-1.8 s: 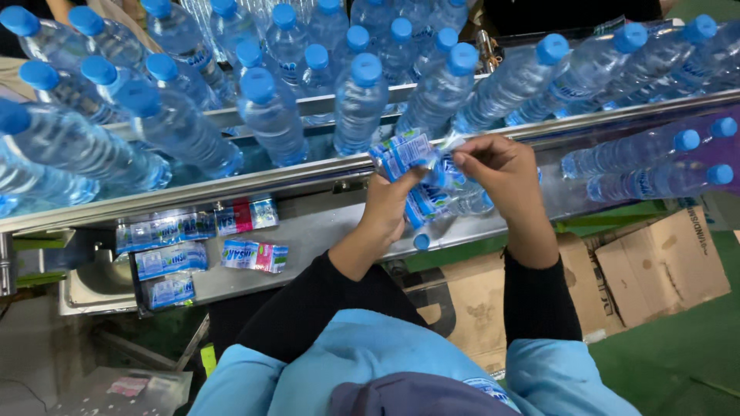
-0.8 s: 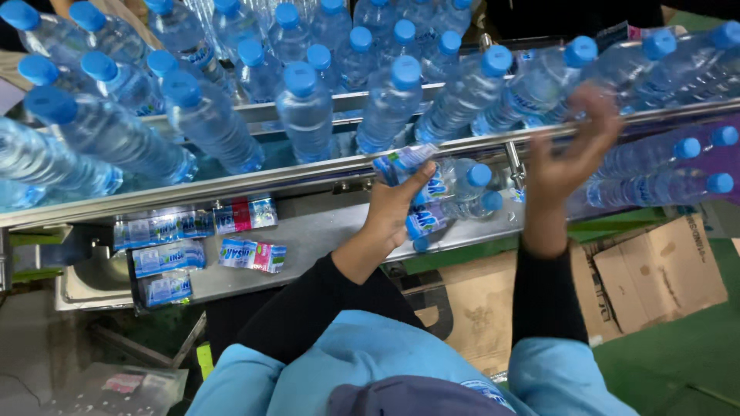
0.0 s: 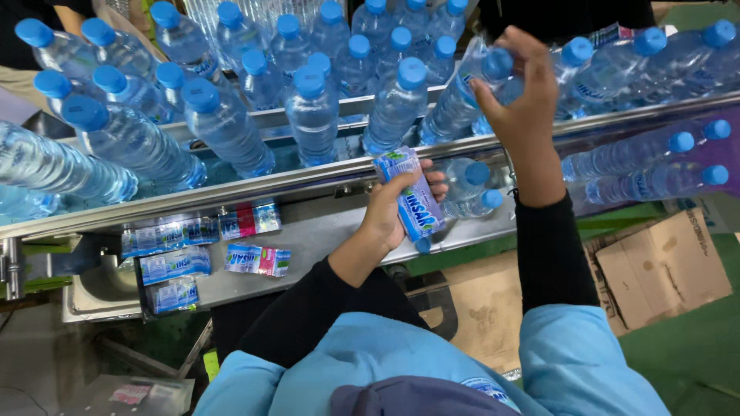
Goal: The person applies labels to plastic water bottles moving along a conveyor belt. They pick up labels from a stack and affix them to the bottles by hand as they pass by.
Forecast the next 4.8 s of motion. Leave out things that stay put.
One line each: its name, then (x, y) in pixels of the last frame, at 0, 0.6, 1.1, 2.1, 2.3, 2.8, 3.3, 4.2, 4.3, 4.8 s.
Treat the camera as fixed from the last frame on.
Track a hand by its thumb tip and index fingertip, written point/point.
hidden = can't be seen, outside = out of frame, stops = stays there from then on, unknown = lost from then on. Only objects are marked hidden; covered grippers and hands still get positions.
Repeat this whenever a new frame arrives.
stack of blue bottle labels: (412, 193) (410, 193) (399, 191) (374, 197) (379, 191) (376, 195) (382, 193) (364, 199) (354, 203) (325, 213)
blue sleeve label: (475, 69) (515, 97) hidden hidden hidden hidden hidden hidden hidden hidden
blue sleeve label: hidden (448, 167) (429, 76) hidden hidden hidden hidden hidden hidden hidden
blue sleeve label: hidden hidden hidden (376, 86) (392, 118) hidden hidden hidden hidden hidden
blue sleeve label: hidden hidden hidden hidden hidden (424, 125) (449, 63) (483, 112) (483, 112) hidden
blue sleeve label: hidden hidden hidden hidden hidden hidden hidden (375, 106) (321, 63) (337, 129)
left hand: (419, 175)/(429, 165) (431, 167)/(427, 168) (416, 180)/(420, 163) (385, 184)/(395, 167) (391, 176)/(395, 163) (376, 159)/(397, 166) (394, 187)/(402, 166) (344, 158)/(382, 165) (331, 165)/(366, 169) (329, 191)/(340, 180)
right hand: (474, 76)/(508, 37) (465, 162)/(473, 159) (434, 86)/(453, 40) (380, 82)/(388, 55) (398, 123)/(456, 51) (441, 114)/(450, 118) (441, 70)/(449, 58) (393, 114)/(403, 117) (338, 90)/(343, 92) (343, 130)/(385, 65)

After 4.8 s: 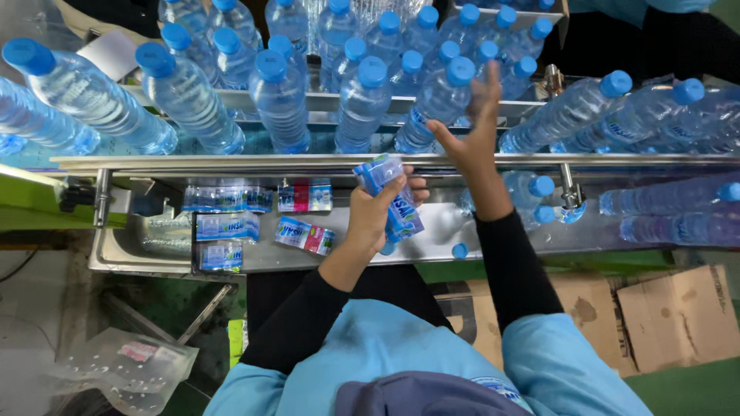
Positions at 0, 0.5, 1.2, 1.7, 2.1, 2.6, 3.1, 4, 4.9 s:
stack of blue bottle labels: (392, 199) (400, 203) (404, 209) (418, 201) (407, 195) (408, 197) (423, 194) (403, 193) (404, 198)
blue sleeve label: hidden (432, 187) (526, 88) (557, 110) (557, 110) hidden hidden hidden hidden
blue sleeve label: hidden hidden hidden hidden (437, 188) (481, 86) (509, 123) hidden hidden
left hand: (402, 178)/(410, 171) (412, 179)/(409, 180) (416, 194)/(424, 185) (440, 185)/(438, 179) (423, 179)/(413, 172) (420, 184)/(426, 167) (435, 180)/(429, 171) (419, 173)/(420, 169) (422, 180)/(423, 172)
right hand: (430, 123)/(486, 69) (442, 174)/(446, 168) (494, 97)/(523, 65) (480, 159)/(546, 126) (455, 170)/(461, 169) (474, 92)/(511, 58) (450, 180)/(458, 167) (443, 148)/(512, 98) (463, 120)/(547, 76)

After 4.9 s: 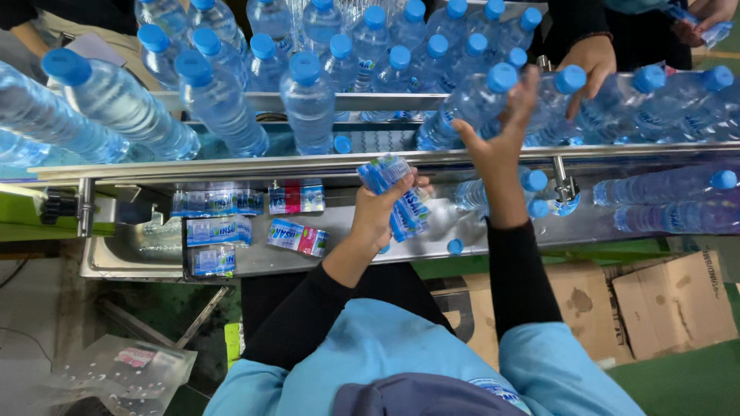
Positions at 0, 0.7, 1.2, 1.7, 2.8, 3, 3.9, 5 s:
stack of blue bottle labels: (395, 198) (377, 199) (385, 199) (374, 202) (366, 199) (363, 200) (385, 195) (382, 204)
blue sleeve label: hidden (389, 78) (431, 121) hidden hidden hidden hidden hidden
blue sleeve label: hidden hidden hidden hidden (405, 68) (391, 100) hidden hidden
left hand: (413, 179)/(415, 170) (387, 186)/(393, 170) (400, 177)/(399, 173) (373, 177)/(389, 171) (355, 168)/(375, 167) (373, 187)/(374, 165) (391, 180)/(389, 169) (405, 182)/(400, 182)
right hand: (453, 118)/(536, 70) (394, 73)/(398, 57) (406, 180)/(422, 158) (379, 98)/(382, 98) (411, 75)/(416, 69) (388, 91)/(421, 44) (476, 85)/(490, 63) (430, 179)/(435, 171)

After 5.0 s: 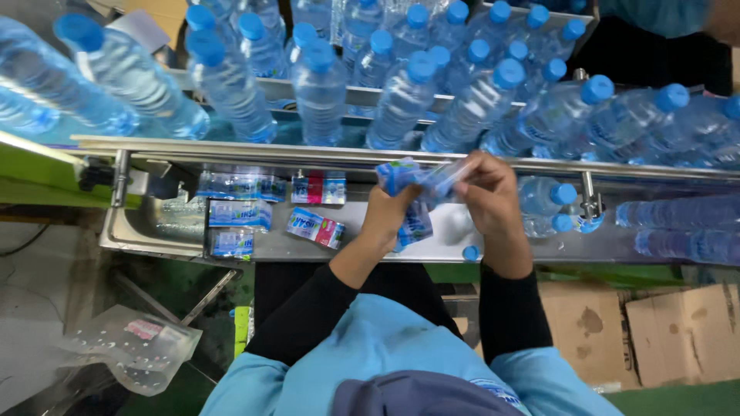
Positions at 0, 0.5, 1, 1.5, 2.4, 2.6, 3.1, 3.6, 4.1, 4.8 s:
stack of blue bottle labels: (407, 201) (404, 202) (411, 201) (403, 204) (403, 197) (403, 201) (413, 199) (423, 203) stops
blue sleeve label: (444, 180) (464, 84) (494, 123) hidden hidden hidden hidden hidden hidden hidden
blue sleeve label: hidden hidden (424, 192) (500, 78) hidden hidden hidden hidden hidden hidden
blue sleeve label: hidden hidden hidden hidden (454, 112) (471, 54) (523, 71) (578, 81) (574, 126) hidden
left hand: (432, 181)/(426, 181) (424, 187)/(427, 170) (421, 171)/(418, 179) (415, 184)/(426, 177) (412, 169)/(418, 174) (411, 183)/(421, 173) (423, 194)/(431, 173) (438, 190)/(445, 176) (449, 188)/(454, 183) (441, 183)/(450, 179)
right hand: (460, 179)/(465, 172) (457, 91)/(493, 45) (432, 185)/(441, 177) (495, 82)/(524, 52) (469, 120)/(476, 121) (480, 75)/(482, 81) (543, 88)/(536, 97) (592, 101)/(614, 88) (553, 123)/(647, 101) (481, 98)/(485, 97)

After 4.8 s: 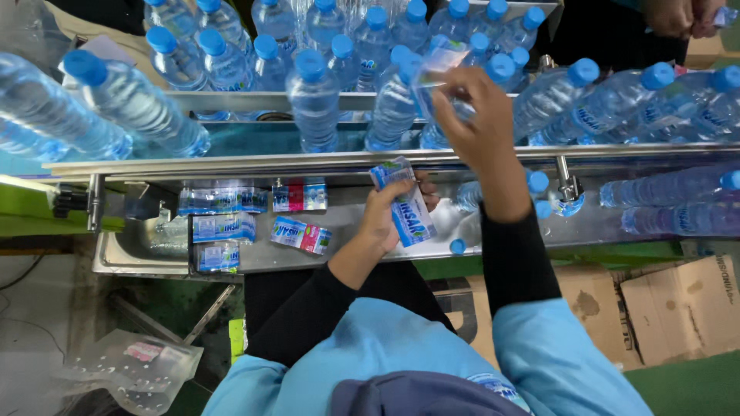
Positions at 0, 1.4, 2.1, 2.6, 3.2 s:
stack of blue bottle labels: (405, 202) (381, 202) (372, 208) (371, 205) (382, 203)
blue sleeve label: hidden hidden (418, 55) (420, 114) hidden
left hand: (415, 179)/(425, 175) (396, 185)/(402, 172) (366, 179)/(389, 178) (383, 184)/(389, 176) (381, 169)/(400, 175)
right hand: (440, 93)/(443, 91) (453, 112)/(517, 74) (424, 81)/(426, 81) (421, 112)/(478, 68) (465, 113)/(471, 116)

